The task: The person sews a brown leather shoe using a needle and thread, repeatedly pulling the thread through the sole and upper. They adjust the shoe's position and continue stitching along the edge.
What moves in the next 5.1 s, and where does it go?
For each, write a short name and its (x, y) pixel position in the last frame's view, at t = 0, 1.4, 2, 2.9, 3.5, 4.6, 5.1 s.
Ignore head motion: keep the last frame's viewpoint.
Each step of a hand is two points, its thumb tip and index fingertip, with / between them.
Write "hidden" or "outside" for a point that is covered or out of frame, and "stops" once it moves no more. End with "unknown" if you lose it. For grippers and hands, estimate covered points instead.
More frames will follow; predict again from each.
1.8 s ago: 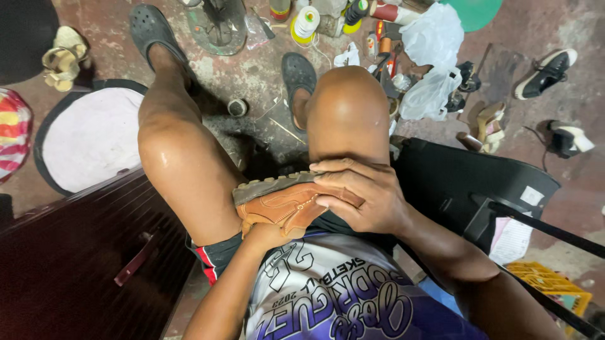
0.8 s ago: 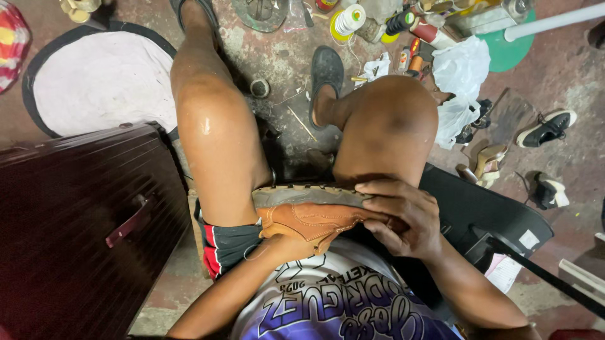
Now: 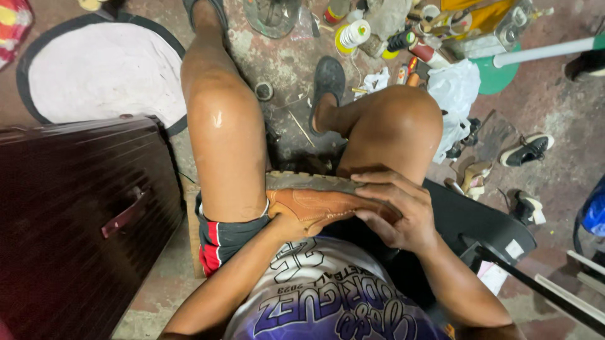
brown leather shoe: (323, 202) (331, 200) (354, 183) (344, 230) (334, 196) (272, 157) (286, 152)
left hand: (335, 201)/(337, 204) (281, 221)/(277, 197) (328, 243)/(309, 204) (281, 234)/(325, 194) (261, 192)/(306, 166) (254, 160)/(288, 143) (258, 129)/(298, 128)
right hand: (357, 211)/(363, 190) (359, 187)/(362, 161) (379, 157)/(379, 141) (377, 189)/(339, 196) (415, 147)/(351, 108) (451, 103)/(444, 101) (398, 122)/(398, 129)

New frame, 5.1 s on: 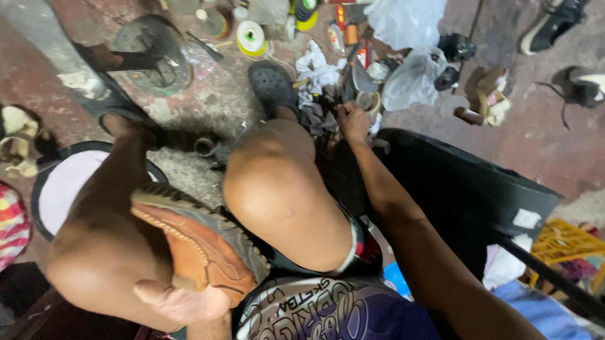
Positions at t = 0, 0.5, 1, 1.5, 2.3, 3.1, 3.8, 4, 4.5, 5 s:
brown leather shoe: (206, 246) (217, 220) (201, 220) (221, 224) (232, 261) (232, 302) (233, 292) (230, 291) stops
brass-handled stitching awl: hidden hidden hidden hidden (297, 145) (331, 203) (254, 260) (250, 259) (247, 259) (251, 249)
left hand: (162, 250)/(209, 210) (159, 248)/(204, 208) (145, 250)/(187, 204) (161, 256)/(201, 215) (220, 333)/(228, 298) (226, 272)/(215, 249) (225, 268)/(213, 241) (227, 275)/(215, 242) (226, 274)/(215, 240) (231, 269)/(218, 235)
right hand: (334, 102)/(340, 107) (302, 101)/(317, 107) (301, 86)/(308, 89) (292, 83)/(293, 92) (296, 160)/(293, 138) (331, 201)/(320, 191) (279, 254)/(248, 251) (278, 256)/(246, 251) (281, 259)/(245, 250) (277, 262)/(261, 244)

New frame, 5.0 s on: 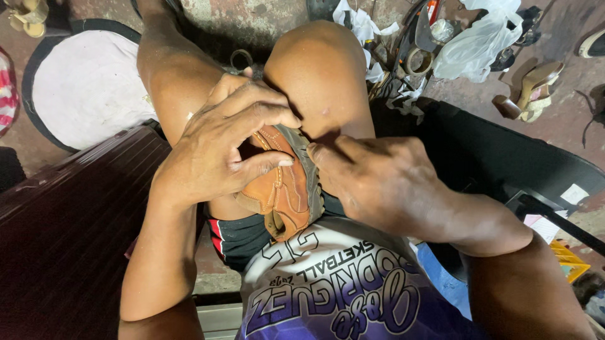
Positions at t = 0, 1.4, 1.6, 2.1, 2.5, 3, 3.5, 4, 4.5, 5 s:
brown leather shoe: (285, 184) (284, 189) (284, 190) (277, 164) (279, 151) (312, 166) (332, 168) (351, 146) (316, 115) (293, 133)
brass-handled stitching awl: (317, 151) (319, 153) (336, 149) (380, 140) stops
left hand: (291, 166)/(292, 120) (292, 174)/(295, 127) (293, 168)/(298, 119) (252, 213)/(237, 169) (186, 224)/(182, 223) (203, 216)/(198, 207) (282, 212)/(253, 157) (289, 194)/(285, 188) (279, 185)/(284, 181) (306, 182)/(306, 150)
right hand: (339, 174)/(325, 151) (335, 161)/(325, 154) (322, 159)/(320, 146) (297, 240)/(293, 194) (291, 199)/(285, 184) (326, 169)/(332, 166) (344, 165)/(358, 167) (339, 163)/(354, 163) (297, 175)/(314, 171) (287, 209)/(293, 197)

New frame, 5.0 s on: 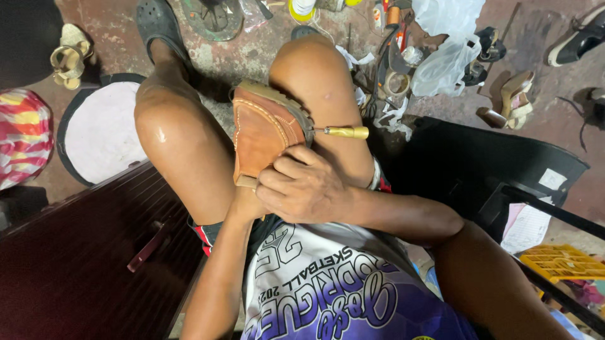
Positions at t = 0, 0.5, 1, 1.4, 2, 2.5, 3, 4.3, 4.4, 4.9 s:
brown leather shoe: (268, 140) (264, 153) (273, 166) (271, 174) (272, 178) (265, 182) (265, 180) (247, 178) stops
brass-handled stitching awl: (344, 131) (335, 141) (327, 146) (317, 151) (316, 156) (319, 150) (376, 119) (312, 169) (314, 169) (331, 163)
thin sewing thread: hidden hidden hidden hidden hidden (305, 150) (324, 136) (213, 178) (213, 181) (280, 186)
left hand: (289, 189)/(286, 159) (274, 181)/(273, 153) (279, 195)/(279, 166) (280, 210)/(281, 179) (279, 212)/(284, 187) (273, 213)/(272, 195) (247, 237)/(260, 219) (182, 192)/(166, 178) (178, 199)/(167, 180) (283, 190)/(266, 140)
right hand: (261, 202)/(264, 190) (327, 150)/(319, 132) (327, 147)/(319, 141) (324, 151)/(319, 147) (318, 158)/(322, 147) (309, 157)/(344, 146) (342, 133)/(382, 125) (284, 179)/(287, 176) (287, 177)/(289, 174) (319, 191)/(321, 198)

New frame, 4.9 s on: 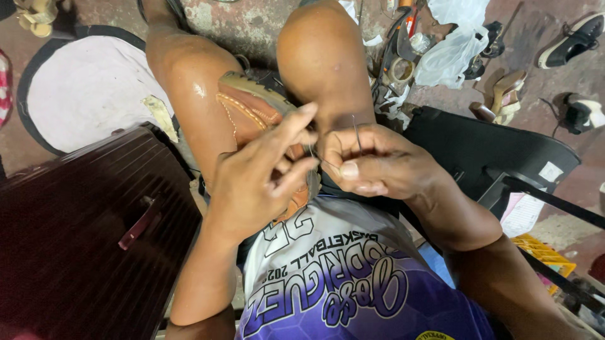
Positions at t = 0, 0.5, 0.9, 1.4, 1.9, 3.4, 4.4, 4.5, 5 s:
brown leather shoe: (263, 127) (263, 127) (261, 131) (296, 134) (278, 147) (272, 144) (271, 149) (274, 152) (274, 143)
brass-handled stitching awl: (358, 140) (336, 152) (345, 143) (356, 131) (369, 117) (335, 116) (316, 118) (312, 121) (340, 131)
thin sewing thread: (320, 160) (305, 161) (336, 94) (327, 99) (326, 66) stops
left hand: (304, 167)/(295, 109) (324, 169)/(307, 104) (326, 167)/(290, 92) (336, 151)/(283, 74) (260, 202)/(230, 157) (270, 181)/(275, 198) (275, 196)/(279, 187) (278, 199)/(279, 196) (248, 192)/(258, 166)
right hand: (347, 168)/(346, 176) (311, 145)/(327, 136) (503, 46)/(511, 48) (433, 97)/(431, 80) (332, 133)/(327, 80) (317, 158)/(317, 65) (291, 118)/(300, 125) (279, 117)/(290, 121) (313, 78)/(317, 94)

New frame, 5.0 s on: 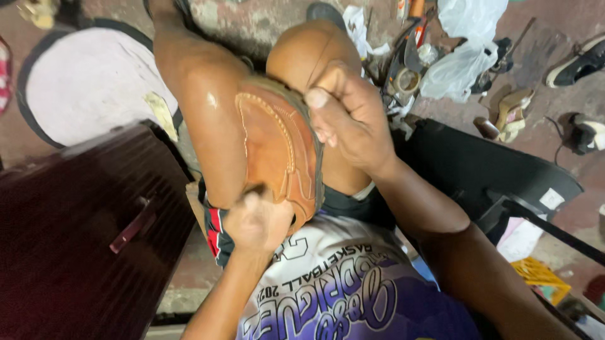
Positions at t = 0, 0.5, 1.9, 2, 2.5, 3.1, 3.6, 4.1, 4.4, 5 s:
brown leather shoe: (279, 153) (285, 158) (278, 162) (280, 162) (278, 168) (280, 167) (280, 158) (283, 159) (287, 155) (288, 156)
brass-handled stitching awl: (348, 148) (374, 159) (326, 135) (331, 137) (329, 143) (332, 141) (347, 134) (359, 137) stops
left hand: (251, 200)/(262, 175) (219, 187)/(249, 137) (234, 198)/(248, 159) (231, 197)/(249, 156) (280, 206)/(264, 194) (249, 211)/(268, 187) (249, 212)/(224, 192) (241, 221)/(254, 219) (281, 192)/(289, 180) (287, 184)/(292, 155)
right hand: (325, 96)/(327, 110) (359, 146)/(346, 133) (341, 141)/(324, 128) (343, 140)/(326, 130) (350, 151)/(333, 136) (326, 147)/(326, 130) (336, 141)/(329, 130) (340, 141)/(338, 131) (342, 145)/(344, 137) (350, 148)/(350, 138)

